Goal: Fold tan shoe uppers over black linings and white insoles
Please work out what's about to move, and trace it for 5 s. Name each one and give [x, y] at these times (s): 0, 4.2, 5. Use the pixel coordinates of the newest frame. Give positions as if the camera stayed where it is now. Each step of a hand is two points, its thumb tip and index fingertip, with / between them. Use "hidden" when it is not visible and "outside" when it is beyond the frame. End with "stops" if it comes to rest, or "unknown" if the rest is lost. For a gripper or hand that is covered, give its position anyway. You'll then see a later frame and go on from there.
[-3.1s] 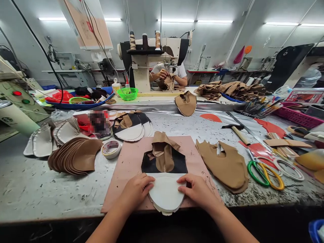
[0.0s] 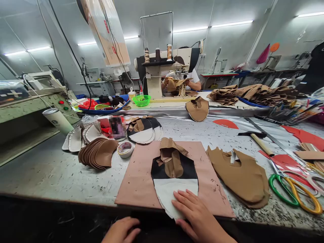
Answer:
white half-round insole piece: [171, 196] [175, 183] hidden
tan shoe upper: [242, 176] [177, 198] [177, 188]
left hand: [143, 229]/[146, 223] [160, 201]/[165, 192] [163, 182]/[163, 174]
right hand: [179, 219]/[171, 203] [200, 208]/[188, 197] [191, 184]/[192, 187]

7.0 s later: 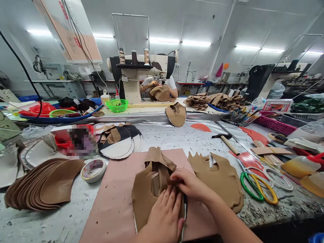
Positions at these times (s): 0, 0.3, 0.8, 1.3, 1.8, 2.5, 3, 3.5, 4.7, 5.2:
black lining with white toe and tan straps: [159, 175] [159, 175] [159, 170] [162, 166] [162, 165] [164, 164] [164, 164] [155, 171] [161, 185] [160, 181]
tan shoe upper: [154, 202] [154, 202] [153, 198] [154, 193] [154, 191] [155, 189] [155, 191] [167, 209] [163, 209] [163, 205]
left hand: [185, 219]/[181, 194] [186, 227]/[183, 199] [185, 203]/[185, 190] [181, 205]/[187, 188] [189, 206]/[188, 187] [183, 206]/[182, 179] [195, 206]/[183, 177] [171, 229]/[171, 206] [150, 215]/[146, 189] [153, 208]/[149, 181]
right hand: [180, 184]/[171, 181] [174, 176]/[172, 177] [174, 174]/[162, 173] [176, 163]/[166, 162] [175, 169]/[166, 162] [175, 160]/[173, 158] [175, 161]/[173, 159] [157, 188]/[156, 188] [153, 168]/[150, 170] [155, 169]/[153, 167]

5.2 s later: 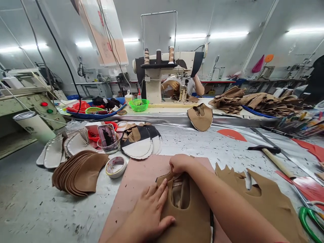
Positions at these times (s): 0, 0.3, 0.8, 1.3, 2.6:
black lining with white toe and tan straps: [180, 188] [179, 188] [178, 186] [178, 185] [172, 185]
tan shoe upper: [185, 220] [185, 219] [184, 219] [184, 218] [176, 198]
left hand: [174, 220]/[169, 188] [175, 216]/[169, 194] [178, 211]/[173, 186] [182, 206]/[174, 186] [161, 182]/[161, 181]
right hand: [175, 175]/[173, 172] [176, 174]/[172, 169] [177, 171]/[173, 169] [173, 173]/[173, 168] [173, 176]/[166, 179]

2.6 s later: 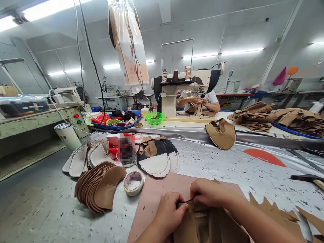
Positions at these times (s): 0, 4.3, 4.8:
tan shoe upper: [208, 232] [232, 133] [232, 133]
black lining with white toe and tan straps: [152, 155] hidden [203, 219]

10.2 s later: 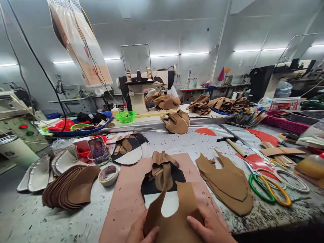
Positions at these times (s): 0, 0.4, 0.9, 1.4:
tan shoe upper: [173, 223] [169, 209] [169, 205] [165, 199]
left hand: [161, 227]/[159, 208] [153, 197]/[156, 192] [154, 192]/[154, 189] [151, 187]/[151, 189]
right hand: [188, 219]/[179, 208] [180, 203]/[177, 195] [179, 198]/[177, 192] [182, 195]/[175, 186]

